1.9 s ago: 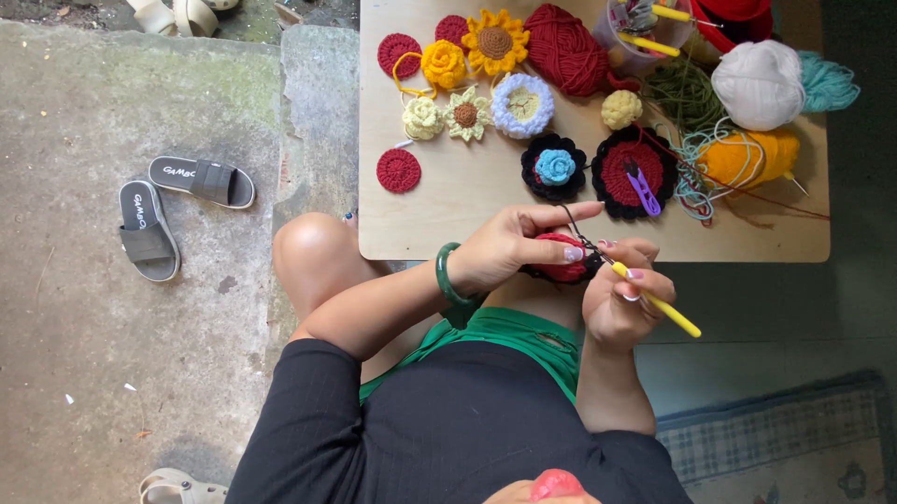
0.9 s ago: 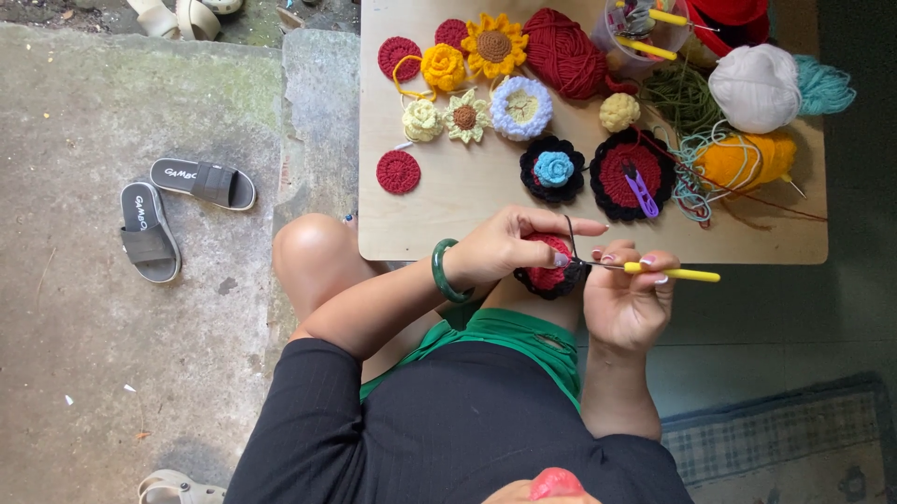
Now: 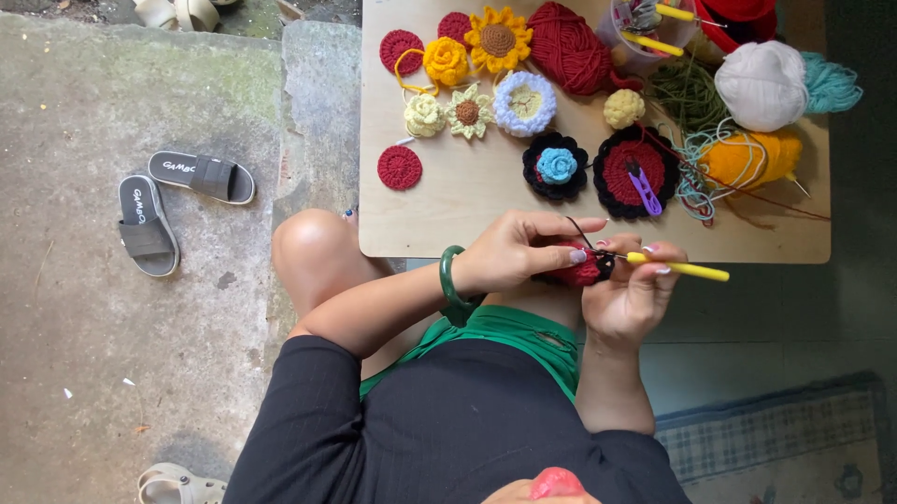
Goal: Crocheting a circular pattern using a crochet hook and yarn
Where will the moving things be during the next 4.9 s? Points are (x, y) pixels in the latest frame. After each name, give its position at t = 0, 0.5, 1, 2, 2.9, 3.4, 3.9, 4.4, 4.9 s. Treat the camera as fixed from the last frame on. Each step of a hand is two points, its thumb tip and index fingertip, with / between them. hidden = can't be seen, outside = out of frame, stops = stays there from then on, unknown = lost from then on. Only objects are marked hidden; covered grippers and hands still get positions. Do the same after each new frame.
yellow-handled crochet hook: (662, 263) (675, 265) (607, 299) (650, 292) (658, 272) (631, 289) (653, 291) (665, 290) (652, 284)
left hand: (585, 261)/(599, 235) (574, 255)/(597, 228) (585, 264)/(603, 222) (588, 278)/(592, 277) (583, 276)/(609, 209) (584, 262)/(600, 202) (580, 259)/(593, 193) (576, 261)/(593, 204) (579, 265)/(597, 210)
right hand: (666, 270)/(651, 255) (668, 265)/(653, 256) (585, 284)/(587, 283) (632, 291)/(623, 279) (656, 276)/(638, 264) (619, 286)/(616, 285) (638, 289)/(636, 285) (652, 287)/(645, 283) (645, 282)/(638, 277)

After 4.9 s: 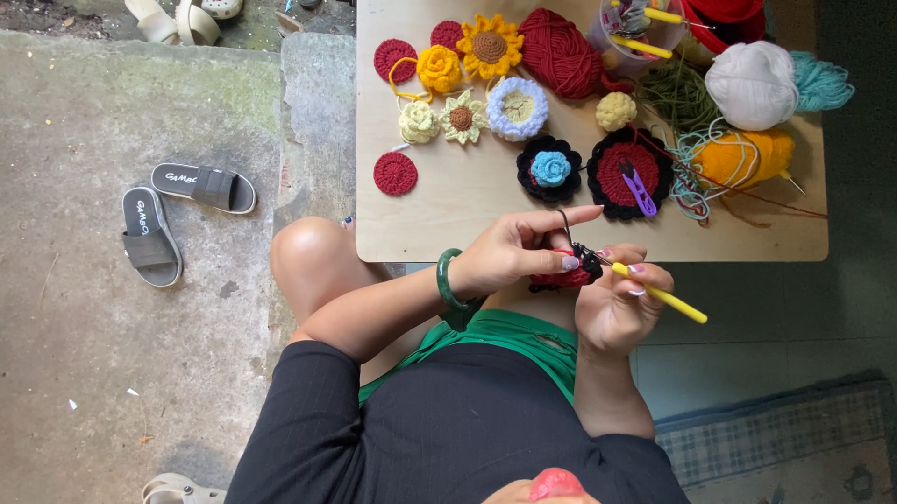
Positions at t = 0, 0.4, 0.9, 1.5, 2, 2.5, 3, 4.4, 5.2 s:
yellow-handled crochet hook: (646, 284) (601, 299) (632, 302) (627, 312) (644, 302) (619, 294) (619, 306) (658, 268) (650, 263)
left hand: (573, 266)/(590, 212) (585, 272)/(600, 216) (565, 261)/(586, 203) (562, 266)/(590, 209) (570, 267)/(596, 218) (581, 267)/(593, 211) (575, 264)/(587, 205) (571, 282)/(598, 239) (573, 262)/(596, 200)
right hand: (639, 283)/(633, 278) (585, 282)/(586, 283) (620, 306)/(622, 292) (612, 303)/(611, 301) (634, 296)/(630, 290) (608, 287)/(605, 285) (612, 298)/(606, 296) (662, 270)/(648, 268) (641, 255)/(636, 255)

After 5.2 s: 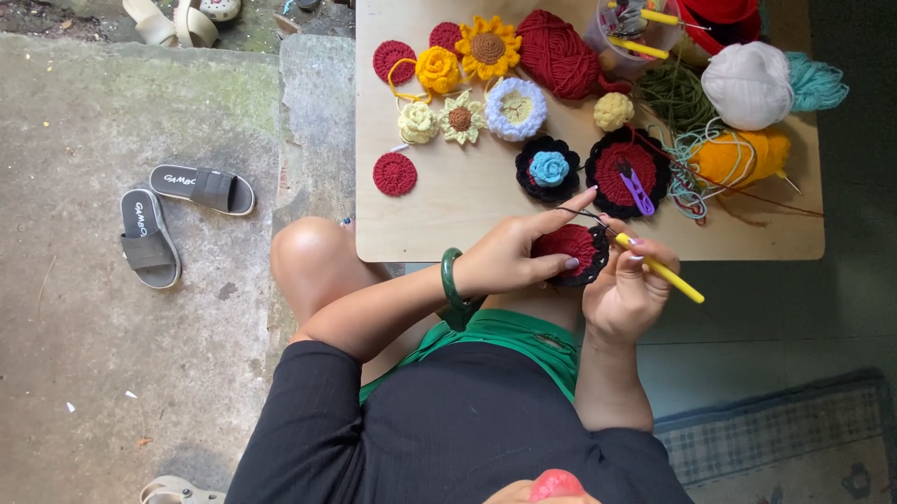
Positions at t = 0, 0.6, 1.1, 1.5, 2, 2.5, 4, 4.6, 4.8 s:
yellow-handled crochet hook: (649, 260) (607, 294) (646, 291) (622, 283) (650, 289) (594, 300) (657, 264) (660, 278) (644, 284)
red crochet circle with black edging: (570, 253) (555, 277) (538, 267) (546, 253) (534, 263) (551, 278) (555, 258) (546, 245) (547, 241)
left hand: (573, 260)/(595, 198) (579, 274)/(604, 219) (558, 266)/(586, 216) (568, 254)/(589, 192) (550, 261)/(587, 202) (567, 280)/(595, 209) (572, 262)/(587, 224) (563, 248)/(580, 216) (563, 241)/(577, 205)
right hand: (640, 253)/(635, 253) (588, 285)/(585, 284) (631, 292)/(629, 287) (623, 308)/(596, 278) (635, 288)/(632, 285) (581, 282)/(576, 290) (655, 265)/(647, 258) (635, 266)/(619, 262) (619, 268)/(607, 263)

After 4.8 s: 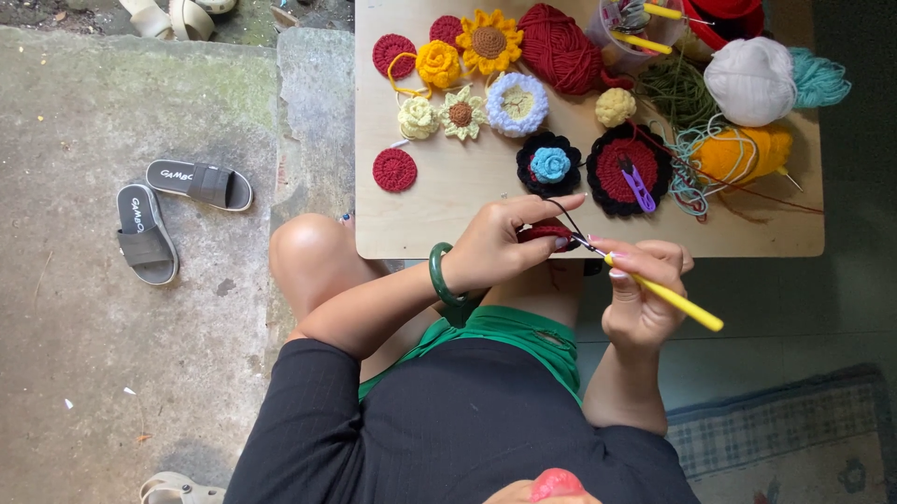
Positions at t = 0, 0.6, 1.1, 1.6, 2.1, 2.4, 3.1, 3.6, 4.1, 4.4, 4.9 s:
yellow-handled crochet hook: (646, 281) (641, 300) (659, 272) (622, 291) (649, 333) (655, 334) (624, 261) (628, 267) (641, 272) (655, 277) (632, 269)
red crochet circle with black edging: (548, 238) (557, 259) (558, 250) (550, 255) (589, 278) (595, 275) (544, 236) (553, 251) stops
left hand: (564, 238)/(579, 202) (567, 259)/(582, 195) (576, 258)/(593, 214) (569, 261)/(586, 220) (617, 284)/(640, 270) (623, 281)/(658, 233) (572, 238)/(579, 214) (573, 245)/(583, 185) (567, 245)/(581, 190) (564, 249)/(583, 199) (567, 249)/(586, 197)
right hand: (621, 266)/(609, 260) (618, 290)/(608, 284) (648, 273)/(638, 264) (599, 287)/(596, 277) (633, 319)/(632, 312) (644, 312)/(637, 316) (621, 262)/(599, 244) (621, 272)/(611, 255) (640, 277)/(629, 264) (660, 282)/(641, 271) (638, 272)/(624, 265)

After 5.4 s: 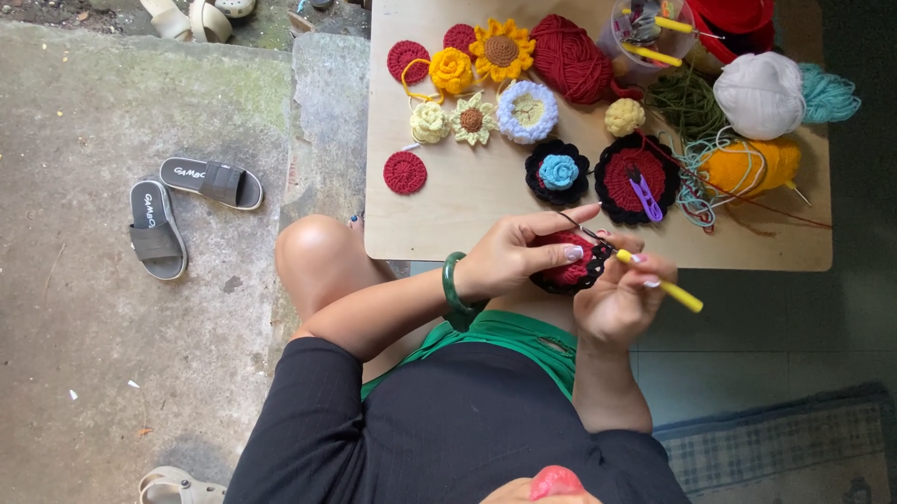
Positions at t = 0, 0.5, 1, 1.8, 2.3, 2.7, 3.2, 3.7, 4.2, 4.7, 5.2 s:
yellow-handled crochet hook: (648, 273) (658, 243) (668, 267) (628, 296) (664, 260) (643, 305) (637, 294) (649, 285) (663, 292) (667, 273) (610, 301)
left hand: (582, 257)/(597, 216) (570, 256)/(594, 233) (569, 248)/(589, 222) (580, 262)/(598, 215) (575, 246)/(596, 219) (583, 276)/(602, 233) (588, 258)/(598, 219) (575, 253)/(585, 201) (576, 258)/(589, 209) (578, 263)/(595, 215) (588, 260)/(600, 206)
right hand: (653, 277)/(636, 267) (668, 246)/(641, 242) (651, 270)/(631, 262) (611, 306)/(606, 280) (675, 267)/(653, 258) (631, 315)/(623, 289) (627, 301)/(611, 281) (645, 295)/(636, 279) (663, 297)/(644, 284) (679, 282)/(657, 273) (590, 295)/(595, 285)

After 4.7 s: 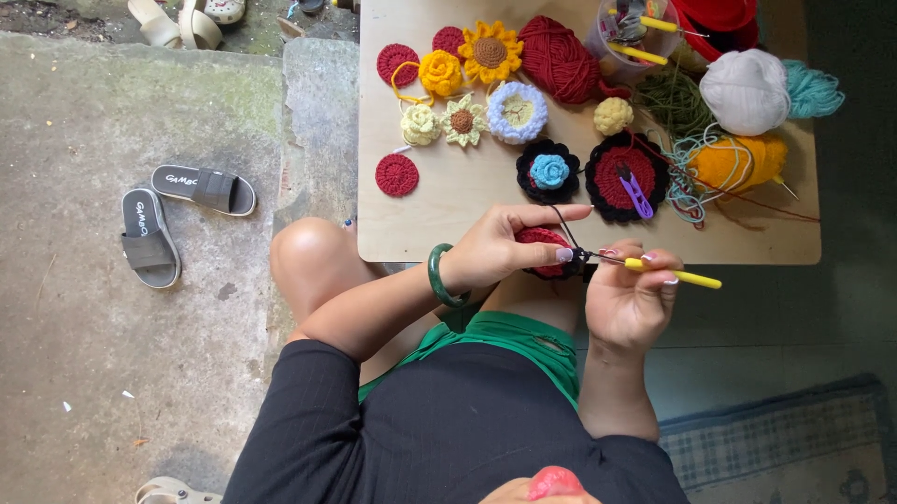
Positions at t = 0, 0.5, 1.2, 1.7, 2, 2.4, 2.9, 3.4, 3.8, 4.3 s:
yellow-handled crochet hook: (659, 269) (603, 297) (640, 304) (648, 262) (642, 262) (598, 292) (654, 277) (660, 270) (660, 268) (648, 277)
red crochet circle with black edging: (549, 253) (553, 258) (542, 261) (538, 285) (541, 280) (555, 268) (549, 256) (556, 255) (555, 254) (540, 258)
left hand: (570, 260)/(586, 213) (580, 257)/(591, 203) (567, 261)/(583, 207) (570, 294)/(601, 245) (572, 286)/(596, 242) (580, 264)/(592, 207) (570, 279)/(591, 202) (571, 278)/(594, 204) (568, 278)/(592, 204) (569, 252)/(584, 205)
right hand: (670, 277)/(649, 269) (582, 291)/(587, 282) (630, 306)/(621, 293) (657, 261)/(638, 259) (646, 262)/(634, 258) (576, 287)/(576, 280) (650, 281)/(641, 272) (661, 271)/(650, 263) (658, 271)/(649, 259) (641, 278)/(635, 269)

